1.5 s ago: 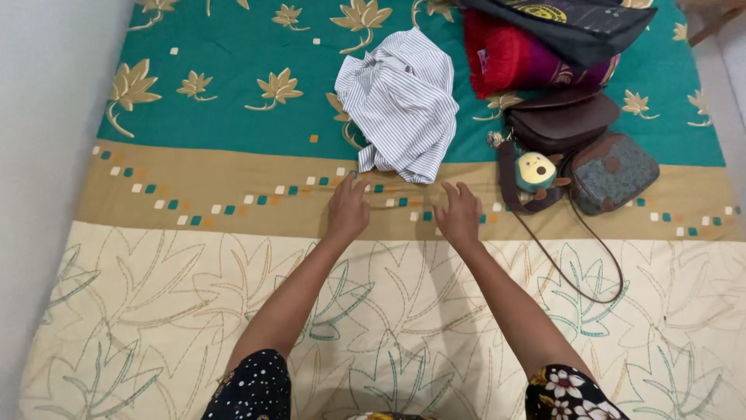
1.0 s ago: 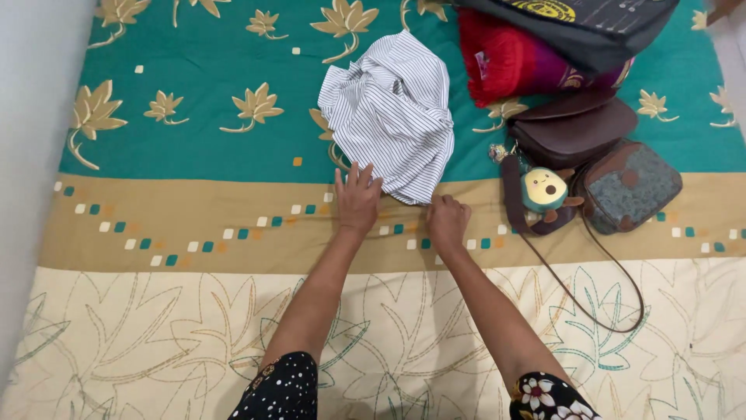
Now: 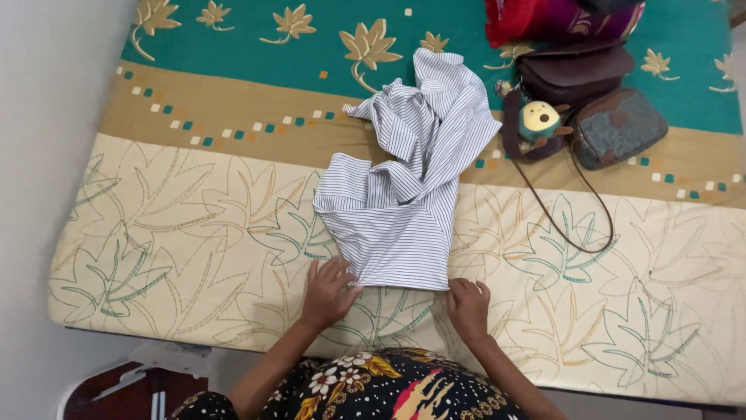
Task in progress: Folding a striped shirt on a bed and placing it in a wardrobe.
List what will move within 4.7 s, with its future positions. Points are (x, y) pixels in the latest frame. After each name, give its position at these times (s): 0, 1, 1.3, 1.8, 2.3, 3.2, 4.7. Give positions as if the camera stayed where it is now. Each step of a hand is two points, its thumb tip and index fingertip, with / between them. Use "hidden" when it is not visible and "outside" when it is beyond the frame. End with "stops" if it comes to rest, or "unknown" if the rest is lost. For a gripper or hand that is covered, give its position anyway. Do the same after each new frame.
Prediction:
white striped shirt: (411, 181) (410, 185) (434, 189) (441, 196) (437, 192) (422, 139) (423, 209)
left hand: (359, 288)/(352, 278) (373, 294)/(374, 290) (379, 280)/(376, 267) (388, 213)/(374, 180) (390, 193)/(382, 169) (335, 72)/(327, 67) (280, 316)/(282, 313)
right hand: (450, 291)/(448, 281) (451, 188)/(446, 181) (506, 243)/(505, 236) (521, 294)/(521, 282) (482, 197)/(488, 183) (498, 87)/(501, 85) (487, 303)/(497, 279)

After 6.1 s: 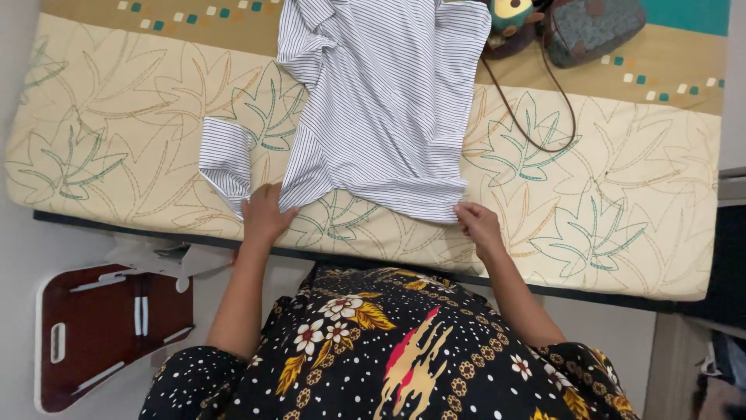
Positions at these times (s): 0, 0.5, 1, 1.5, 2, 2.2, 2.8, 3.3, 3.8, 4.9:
white striped shirt: (385, 99) (382, 89) (349, 70) (292, 117) (323, 108) (334, 98) (374, 24) (370, 35) (364, 28) (321, 12)
left hand: (297, 210)/(279, 184) (267, 195)/(258, 186) (177, 137)/(165, 127) (29, 144)/(4, 141) (178, 30)/(184, 14) outside outside (259, 64)/(242, 63) (198, 40)/(197, 39) outside
right hand: (456, 206)/(453, 207) (470, 188)/(471, 185) (478, 156)/(475, 150) (448, 213)/(442, 214) (493, 108)/(490, 105) (504, 50)/(502, 51) (488, 14)/outside (422, 135)/(434, 111) (447, 99)/(450, 94) (485, 28)/(493, 19)

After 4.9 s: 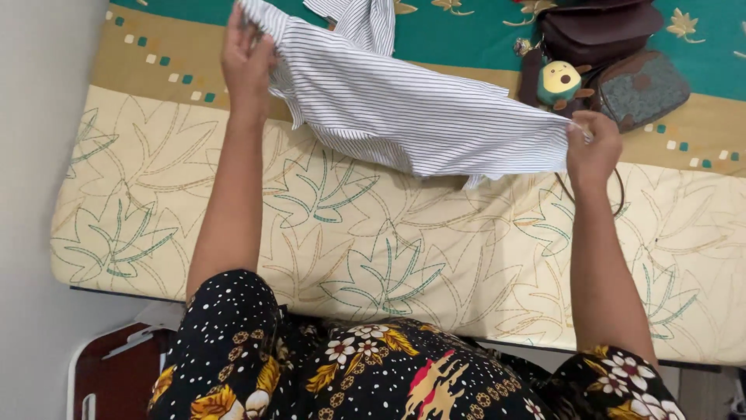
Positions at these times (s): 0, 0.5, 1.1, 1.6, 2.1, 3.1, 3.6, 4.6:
white striped shirt: (402, 107) (410, 117) (410, 113) (426, 45) (417, 6) (392, 144) (399, 201) (403, 233)
left hand: (263, 35)/(242, 7) (329, 149)/(311, 140) (325, 147)/(327, 148) outside outside (290, 231)/(290, 216) (285, 311)/(289, 304) (303, 366)/(296, 355)
right hand: (568, 127)/(577, 120) (512, 182)/(522, 175) (523, 167)/(519, 168) (592, 2)/outside (648, 36)/(639, 32) (505, 225)/(509, 221) (504, 294)/(513, 291) (504, 338)/(516, 328)

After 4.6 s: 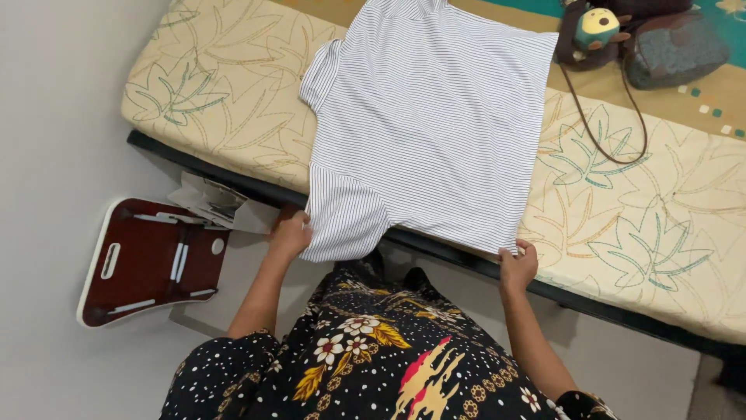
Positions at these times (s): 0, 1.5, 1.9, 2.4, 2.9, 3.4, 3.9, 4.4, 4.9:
white striped shirt: (425, 128) (422, 104) (426, 107) (436, 96) (437, 87) (436, 90) (446, 86) (439, 86) (431, 106)
left hand: (309, 227)/(306, 219) (314, 72)/(304, 66) (310, 76)/(305, 73) (359, 35)/(348, 13) (372, 47)/(362, 26) (372, 47)/(363, 25) (372, 45)/(363, 25) (361, 17)/(348, 2) (362, 9)/(357, 12)
right hand: (502, 247)/(516, 240) (402, 139)/(418, 115) (485, 126)/(510, 112) (535, 88)/(547, 90) (521, 73)/(521, 70) (530, 59)/(531, 54) (552, 47)/(556, 48) (533, 32)/(543, 16) (501, 49)/(515, 28)

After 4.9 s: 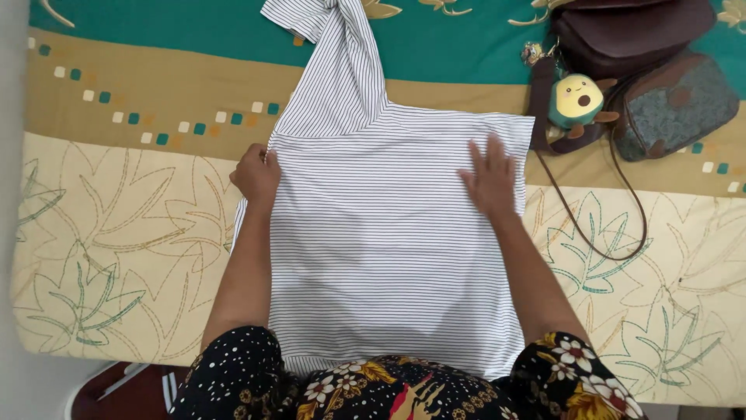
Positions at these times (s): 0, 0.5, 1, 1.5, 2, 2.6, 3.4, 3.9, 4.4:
left hand: (273, 151)/(268, 153) (287, 118)/(279, 117) (343, 168)/(332, 141) (343, 166)/(331, 138) (340, 168)/(327, 139) (292, 214)/(282, 187) (269, 277)/(255, 254) (266, 284)/(261, 271) (256, 294)/(254, 282)
right hand: (460, 169)/(472, 140) (512, 125)/(510, 121) (375, 173)/(373, 145) (462, 168)/(478, 139) (515, 148)/(524, 139) (483, 230)/(508, 208) (462, 287)/(487, 262) (452, 289)/(476, 267) (297, 264)/(281, 244)

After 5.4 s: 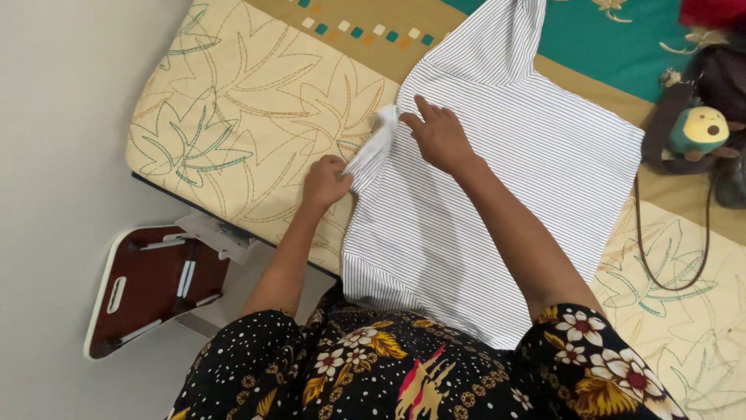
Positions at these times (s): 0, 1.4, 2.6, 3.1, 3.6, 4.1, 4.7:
white striped shirt: (484, 201) (488, 208) (489, 222) (494, 198) (500, 176) (504, 173) (502, 168)
left hand: (351, 177)/(343, 170) (396, 236)/(396, 205) (356, 314)/(347, 307) (363, 242)/(358, 234) (415, 136)/(410, 129) (397, 169)/(392, 151) (359, 187)/(356, 178)
right hand: (414, 134)/(405, 121) (460, 275)/(485, 256) (539, 375)/(542, 370) (575, 330)/(583, 327) (638, 254)/(641, 250) (489, 230)/(496, 216) (442, 204)/(433, 197)

